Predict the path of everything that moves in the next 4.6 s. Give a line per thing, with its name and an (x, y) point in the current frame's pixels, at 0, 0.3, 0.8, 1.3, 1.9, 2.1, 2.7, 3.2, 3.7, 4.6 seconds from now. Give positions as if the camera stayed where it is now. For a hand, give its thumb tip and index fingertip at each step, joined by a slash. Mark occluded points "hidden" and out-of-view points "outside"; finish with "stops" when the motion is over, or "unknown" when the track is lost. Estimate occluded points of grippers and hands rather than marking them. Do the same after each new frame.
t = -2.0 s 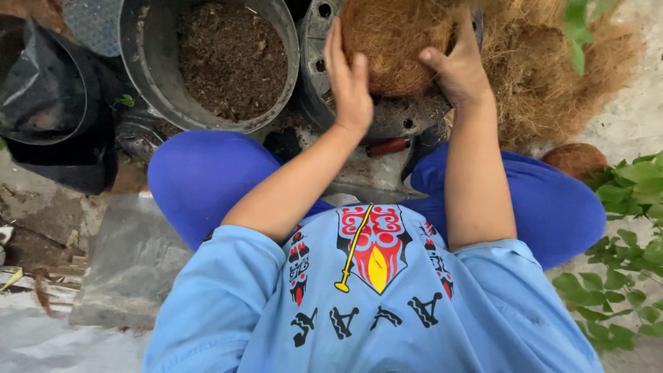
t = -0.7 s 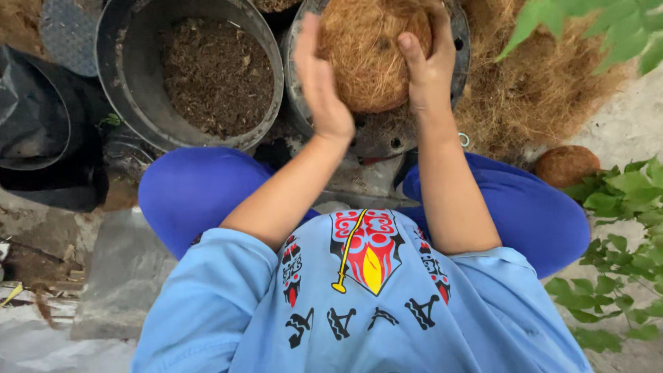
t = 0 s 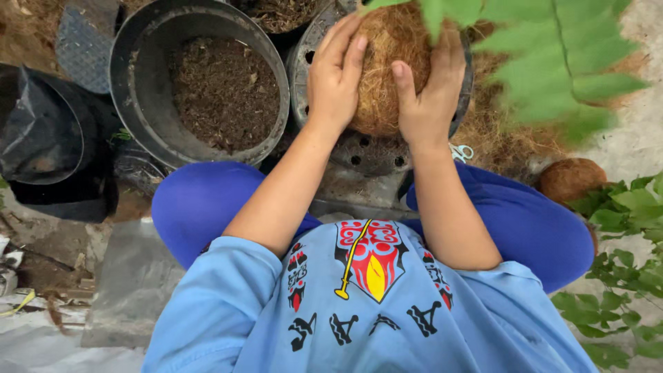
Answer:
coconut fiber ball with fern plant: (385, 75) (376, 75) (370, 85) (366, 66) (377, 73) (380, 75) (390, 81) (385, 69) stops
left hand: (360, 43)/(357, 19) (366, 42)/(362, 13) (362, 52)/(359, 11) (310, 47)/(307, 20) (336, 26)/outside (349, 37)/outside (340, 75)/(326, 42) (338, 18)/(352, 4) (344, 30)/(361, 14) (348, 24)/(350, 2)
right hand: (396, 66)/(444, 27) (394, 57)/(429, 35) (439, 67)/(426, 29) (428, 36)/(428, 8) (418, 78)/(451, 46) (417, 51)/(438, 19) (440, 33)/(439, 7) (420, 55)/(444, 14) (429, 50)/(436, 16) (412, 54)/outside

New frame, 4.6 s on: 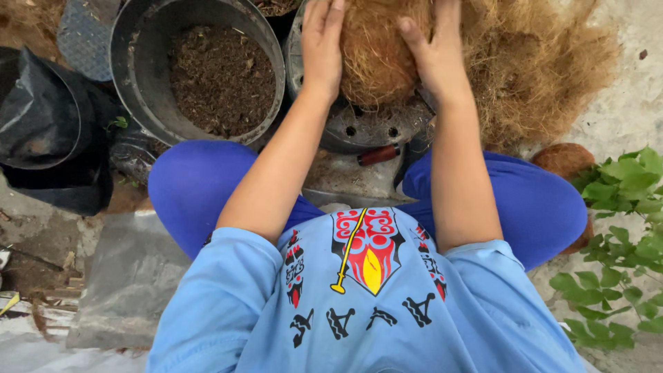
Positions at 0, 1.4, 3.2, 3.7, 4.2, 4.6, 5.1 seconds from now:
coconut fiber ball with fern plant: (379, 50) (353, 43) (364, 63) (363, 54) (362, 46) (350, 54) (355, 67)
left hand: (340, 7)/outside (320, 46)/(305, 14) (321, 26)/outside (315, 22)/outside (319, 31)/(309, 3) (338, 54)/(320, 20) (370, 58)/(353, 14)

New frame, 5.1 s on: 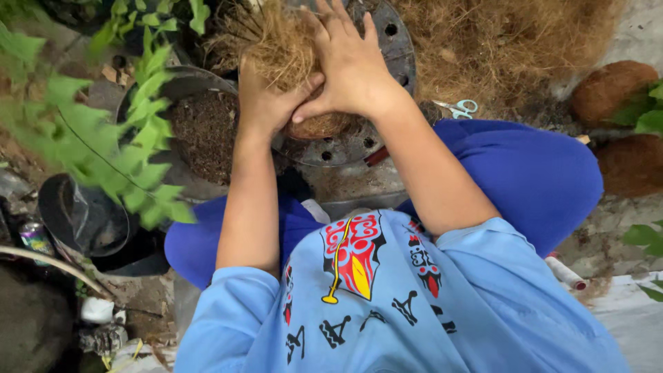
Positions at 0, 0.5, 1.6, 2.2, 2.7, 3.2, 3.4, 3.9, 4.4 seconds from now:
coconut fiber ball with fern plant: (316, 88) (310, 85) (307, 78) (293, 97) (304, 88) (315, 87) stops
handful of loose coconut fiber: hidden hidden hidden hidden hidden hidden (635, 39) (430, 145) (406, 137)
left hand: (323, 78)/(294, 42) (310, 70)/(283, 35) (262, 112)/(236, 80) (192, 82)/(205, 60) (197, 78)/(208, 55) (229, 122)/(221, 114) (309, 150)/(306, 133) (406, 153)/(400, 119) (337, 122)/(343, 123)
right hand: (303, 122)/(308, 7) (285, 114)/(311, 15) (493, 40)/(499, 23) (501, 30)/outside unknown

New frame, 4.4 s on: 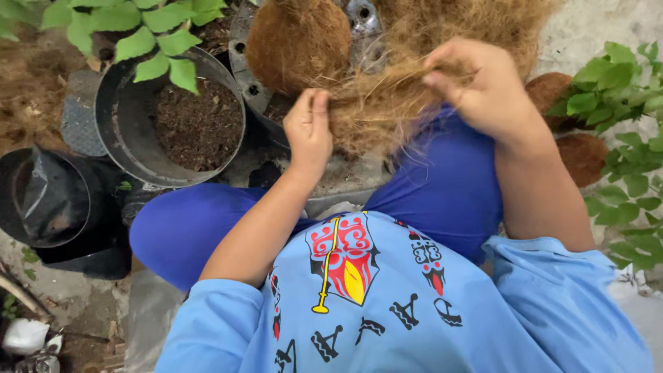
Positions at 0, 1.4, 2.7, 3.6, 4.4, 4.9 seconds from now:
coconut fiber ball with fern plant: (300, 46) (300, 46) (300, 46) (321, 55) (333, 35) (325, 33)
handful of loose coconut fiber: (381, 102) (354, 116) (251, 103) (242, 91) (310, 54) (308, 50)
left hand: (319, 91)/(324, 97) (348, 133)/(345, 116) (254, 105)/(255, 95) (229, 84)/(212, 69) (301, 71)/(281, 36) (293, 63)/(285, 30)
right hand: (433, 77)/(437, 64) (360, 139)/(349, 123) (280, 132)/(272, 111) (330, 31)/outside (382, 8)/outside (365, 8)/outside

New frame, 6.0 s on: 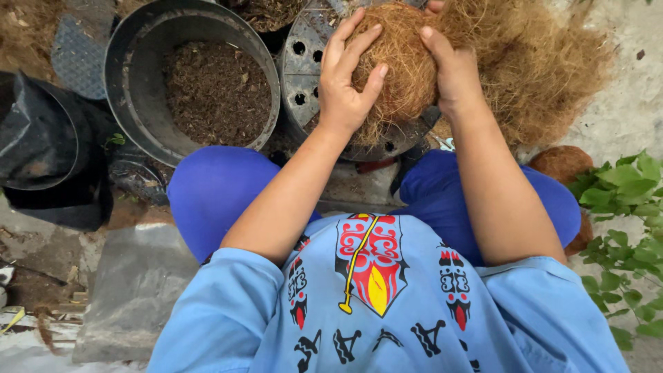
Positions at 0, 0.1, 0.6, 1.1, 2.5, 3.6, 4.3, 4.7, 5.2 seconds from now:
coconut fiber ball with fern plant: (394, 62) (391, 64) (395, 56) (396, 59) (407, 55) (399, 63) (398, 62) (396, 59) (390, 63)
left hand: (385, 67)/(376, 30) (382, 66)/(374, 30) (368, 48)/(363, 20) (367, 43)/(362, 17) (370, 44)/(374, 21) (360, 53)/(356, 12) (359, 41)/(371, 15) (346, 63)/(356, 26) (393, 93)/(335, 22)
right hand: (429, 34)/(431, 14) (432, 38)/(448, 24) (352, 134)/(352, 121) (380, 113)/(385, 112) (375, 110)/(377, 99) (376, 91)/(381, 49) (365, 113)/(457, 59) (388, 117)/(448, 27) (414, 115)/(430, 17)

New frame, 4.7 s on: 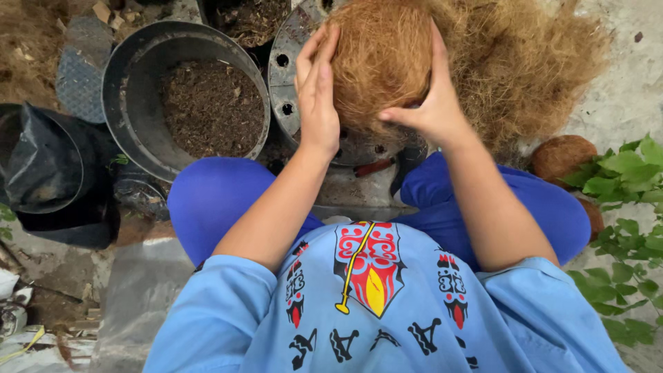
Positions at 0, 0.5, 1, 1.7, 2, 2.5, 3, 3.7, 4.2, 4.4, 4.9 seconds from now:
coconut fiber ball with fern plant: (381, 62) (377, 67) (374, 76) (363, 80) (366, 79) (371, 75) (375, 70) (316, 52) (282, 47) (281, 42) (265, 36)
left hand: (329, 70)/(337, 34) (380, 96)/(316, 32) (376, 68)/outside (377, 64)/(360, 8) (385, 57)/(365, 7) (379, 27)/(368, 15) (380, 24)/(372, 22) (268, 1)/(280, 7) (238, 7)/(249, 12) (237, 5)/(248, 11) outside/(226, 4)
right hand: (377, 120)/(430, 27) (404, 116)/(412, 18) (397, 121)/(404, 21) (389, 126)/(411, 25) (398, 125)/(437, 86) (419, 98)/(429, 89) (371, 97)/(399, 40) (497, 37)/(497, 19) (322, 160)/(331, 165) (321, 194)/(335, 189) (326, 213)/(343, 208)

